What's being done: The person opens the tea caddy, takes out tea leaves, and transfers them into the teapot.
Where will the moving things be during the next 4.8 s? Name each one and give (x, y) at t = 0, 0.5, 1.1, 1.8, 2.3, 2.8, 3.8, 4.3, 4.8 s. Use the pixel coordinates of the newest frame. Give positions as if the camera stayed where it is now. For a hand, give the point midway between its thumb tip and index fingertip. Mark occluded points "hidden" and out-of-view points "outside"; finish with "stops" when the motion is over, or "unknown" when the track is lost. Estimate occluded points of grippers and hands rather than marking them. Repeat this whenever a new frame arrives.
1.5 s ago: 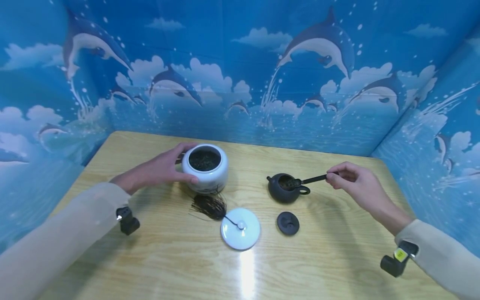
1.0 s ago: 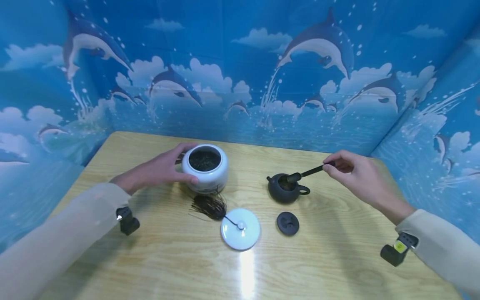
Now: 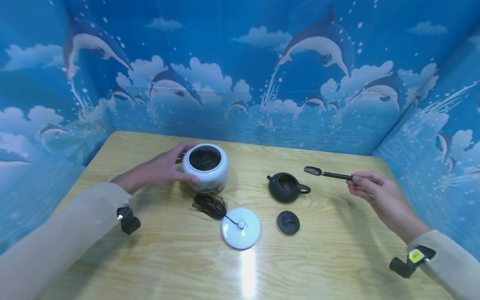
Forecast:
dark long-handled tea scoop: (331, 174) (352, 174) (358, 178) (357, 183) stops
right hand: (352, 177) (371, 182) (375, 187) (370, 195) (371, 196) (372, 177) (331, 153) (307, 162) (293, 173)

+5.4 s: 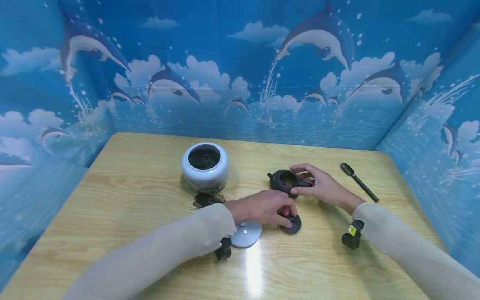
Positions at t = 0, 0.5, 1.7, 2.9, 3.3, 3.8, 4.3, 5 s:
small dark teapot lid: (291, 222) (291, 221) (287, 182) stops
left hand: (293, 222) (292, 221) (289, 183) (292, 178) (286, 170) (254, 148) (218, 147) (202, 152)
right hand: (291, 178) (291, 179) (291, 179) (291, 179) (291, 176) (284, 163) (252, 159) (223, 159)

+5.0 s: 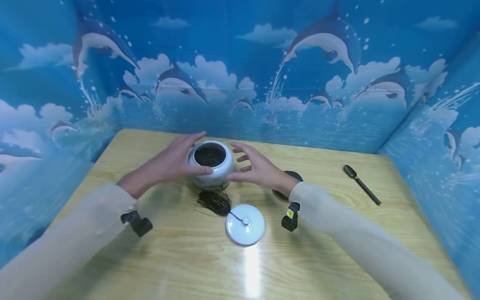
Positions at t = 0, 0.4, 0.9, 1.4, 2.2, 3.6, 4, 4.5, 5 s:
white caddy lid with dark tassel: (245, 224) (245, 224) (245, 224) (245, 224) (236, 180) (209, 153) stops
right hand: (229, 157) (233, 170) (236, 216) (243, 224) (237, 183) (205, 148) (204, 150) (203, 151) (214, 144)

